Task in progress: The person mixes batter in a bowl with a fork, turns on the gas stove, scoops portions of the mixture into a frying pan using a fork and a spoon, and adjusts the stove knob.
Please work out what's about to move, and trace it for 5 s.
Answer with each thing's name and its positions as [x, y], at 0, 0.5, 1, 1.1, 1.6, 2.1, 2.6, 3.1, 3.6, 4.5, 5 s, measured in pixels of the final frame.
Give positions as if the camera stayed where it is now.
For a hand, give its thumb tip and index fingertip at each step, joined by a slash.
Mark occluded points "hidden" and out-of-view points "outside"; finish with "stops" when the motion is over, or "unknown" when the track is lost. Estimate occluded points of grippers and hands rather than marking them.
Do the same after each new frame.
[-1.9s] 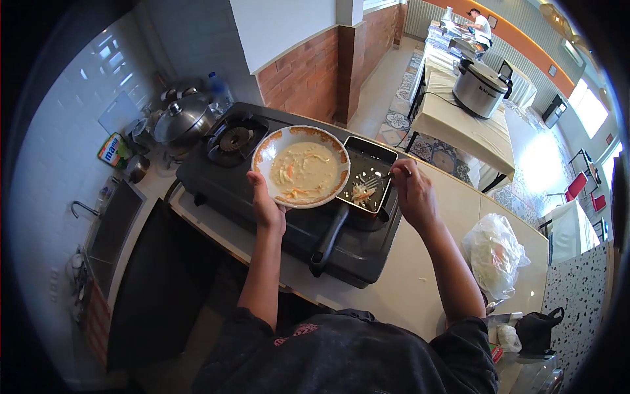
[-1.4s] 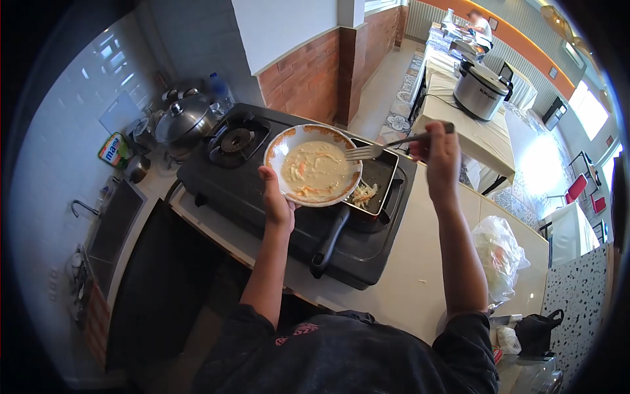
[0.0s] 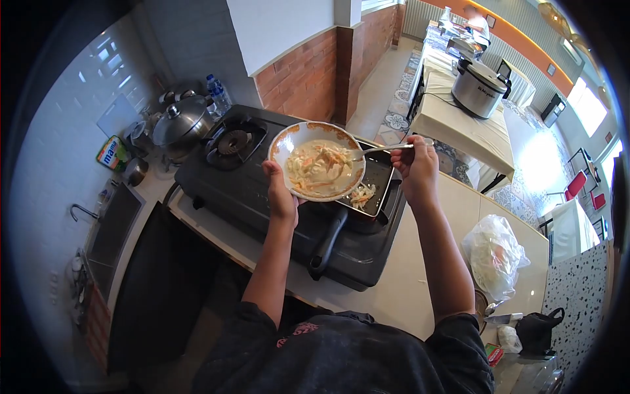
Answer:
white bowl with orange patterned rim: [316, 162] [306, 155] [312, 153] [311, 153] [308, 156] [306, 156] [303, 164] [312, 161] [314, 158] [305, 154] [306, 154]
metal fork: [384, 149] [408, 168] [388, 179] [388, 177] [384, 183] [389, 181] [406, 141] [374, 155] [385, 141] [404, 151] [377, 140]
left hand: [265, 160]/[283, 152] [256, 156]/[273, 148] [260, 154]/[276, 145] [259, 154]/[276, 145] [254, 157]/[274, 149] [250, 159]/[270, 147] [243, 166]/[265, 153] [255, 160]/[272, 148] [260, 156]/[277, 148] [249, 153]/[265, 145] [250, 153]/[266, 144]
right hand: [418, 137]/[406, 141] [441, 157]/[430, 160] [399, 172]/[400, 171] [401, 172]/[402, 169] [393, 177]/[395, 175] [398, 174]/[400, 173] [448, 127]/[435, 131] [402, 136]/[391, 143] [424, 121]/[412, 128] [422, 137]/[421, 139] [419, 118]/[405, 125]

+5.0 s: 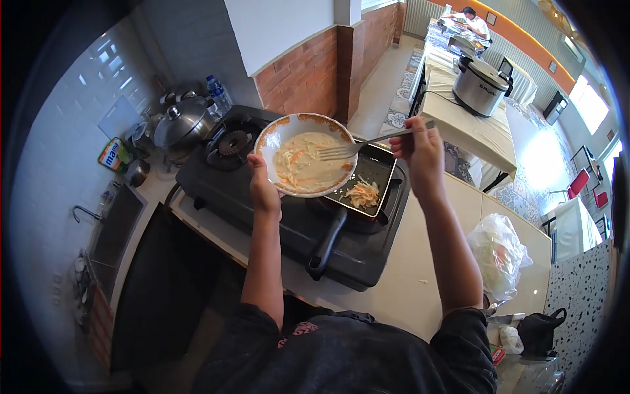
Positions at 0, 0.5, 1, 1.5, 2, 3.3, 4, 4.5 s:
metal fork: [376, 140] [367, 145] [407, 136] [397, 154] [410, 134] [386, 134] [401, 146] [397, 145]
right hand: [419, 118]/[405, 124] [403, 125]/[393, 131] [441, 109]/[431, 119] [412, 128]/[411, 134] [451, 117]/[438, 122] [424, 110]/[412, 117] [423, 116]/[419, 125] [418, 121]/[415, 128]

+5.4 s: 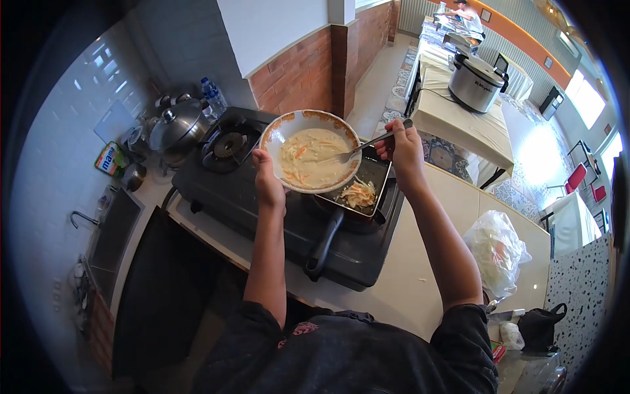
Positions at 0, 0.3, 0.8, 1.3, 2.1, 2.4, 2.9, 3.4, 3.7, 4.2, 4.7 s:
white bowl with orange patterned rim: [310, 152] [309, 151] [297, 150] [298, 147] [300, 153] [307, 155] [371, 226] [418, 307] [403, 334] [404, 347] [398, 348]
metal fork: [366, 145] [369, 142] [402, 135] [394, 157] [400, 158] [387, 128] [429, 220] [456, 316] [432, 351] [424, 369] [417, 368]
left hand: [254, 149]/[275, 143] [253, 148]/[269, 141] [240, 154]/[256, 144] [238, 151]/[257, 141] [242, 153]/[259, 148] [247, 155]/[266, 146] [280, 216]/[321, 198] [378, 297]/[396, 280] [364, 319]/[382, 310] [308, 278]/[306, 283] [324, 279]/[318, 281]
right hand: [398, 119]/[387, 128] [403, 119]/[394, 125] [440, 110]/[428, 118] [408, 136]/[408, 137] [435, 143]/[425, 146] [431, 113]/[419, 115] [447, 210]/[447, 187] [450, 321]/[443, 294] [431, 354]/[427, 333] [426, 373]/[423, 356] [418, 371]/[418, 354]

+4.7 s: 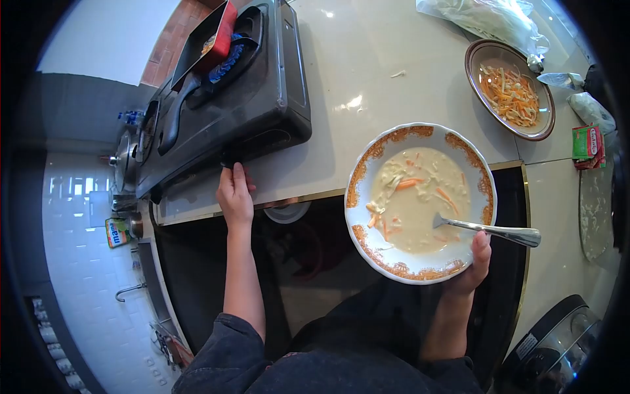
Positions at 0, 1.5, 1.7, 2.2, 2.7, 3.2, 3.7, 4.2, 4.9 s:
white bowl with orange patterned rim: [420, 203] [417, 208] [407, 213] [174, 227] [99, 134] [111, 110] [119, 95] [120, 91] [126, 88]
metal fork: [482, 229] [480, 233] [476, 236] [216, 190] [106, 68] [111, 60] [135, 39] [91, 45] [145, 33]
left hand: [236, 163]/[245, 173] [228, 163]/[237, 175] [244, 186]/[264, 197] [119, 232]/[163, 194] [74, 182]/[99, 144] [84, 154]/[107, 126] [90, 137]/[114, 113] [91, 132]/[115, 107] [95, 130]/[119, 106]
right hand: [485, 235]/[470, 199] [476, 242]/[472, 197] [470, 250]/[467, 195] [218, 212]/[243, 150] [100, 14]/[121, 22] [109, 16]/[117, 25] outside/[141, 1] [89, 18]/[96, 21] outside

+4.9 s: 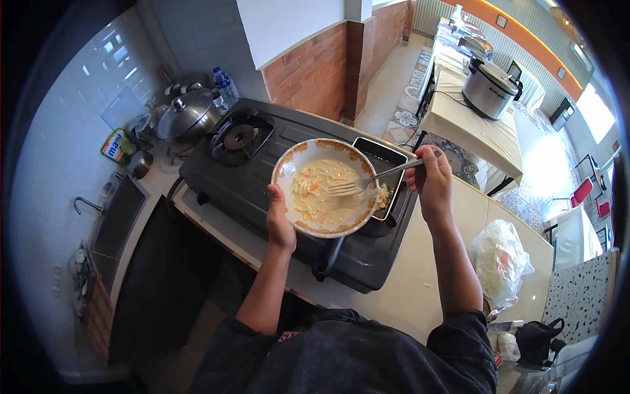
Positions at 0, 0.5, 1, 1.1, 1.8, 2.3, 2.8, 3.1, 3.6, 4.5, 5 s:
white bowl with orange patterned rim: [325, 188] [319, 179] [312, 177] [312, 177] [310, 177] [320, 176] [319, 174] [308, 170] [311, 167] [327, 159] [326, 158]
metal fork: [381, 175] [416, 154] [415, 157] [414, 157] [414, 164] [372, 165] [386, 156] [414, 149] [408, 160] [382, 155] [383, 153]
left hand: [268, 184]/[293, 172] [268, 178]/[285, 168] [259, 177]/[277, 166] [258, 176]/[277, 166] [258, 176]/[277, 167] [266, 172]/[286, 163] [265, 172]/[283, 161] [255, 170]/[273, 158] [255, 166]/[276, 154] [274, 154]/[291, 146] [271, 153]/[290, 145]
right hand: [429, 147]/[418, 154] [458, 130]/[446, 136] [439, 135]/[435, 140] [436, 135]/[433, 139] [450, 143]/[442, 147] [406, 135]/[400, 142] [426, 127]/[417, 134] [453, 124]/[442, 129] [431, 139]/[429, 141] [426, 136]/[416, 141] [427, 134]/[416, 138]

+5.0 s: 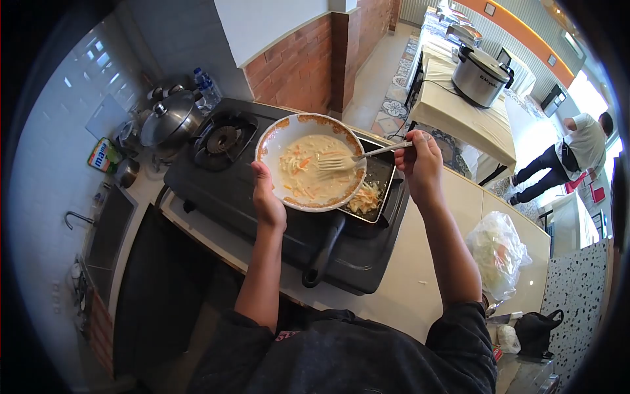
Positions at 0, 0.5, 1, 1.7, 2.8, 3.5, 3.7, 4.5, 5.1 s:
white bowl with orange patterned rim: [310, 163] [298, 165] [286, 176] [270, 193] outside [112, 383] [108, 378] stops
metal fork: [372, 154] [409, 150] [398, 172] [391, 147] outside [102, 367] stops
left hand: [251, 162]/[271, 150] [239, 166]/[258, 152] unknown
right hand: [419, 132]/[407, 136] [454, 124]/[441, 132] [414, 156]/[414, 155] [436, 127]/[429, 129] [108, 369]/[109, 366] [77, 290]/[78, 291] [79, 293]/[80, 291] [82, 313]/[83, 313] [61, 308]/[61, 307]

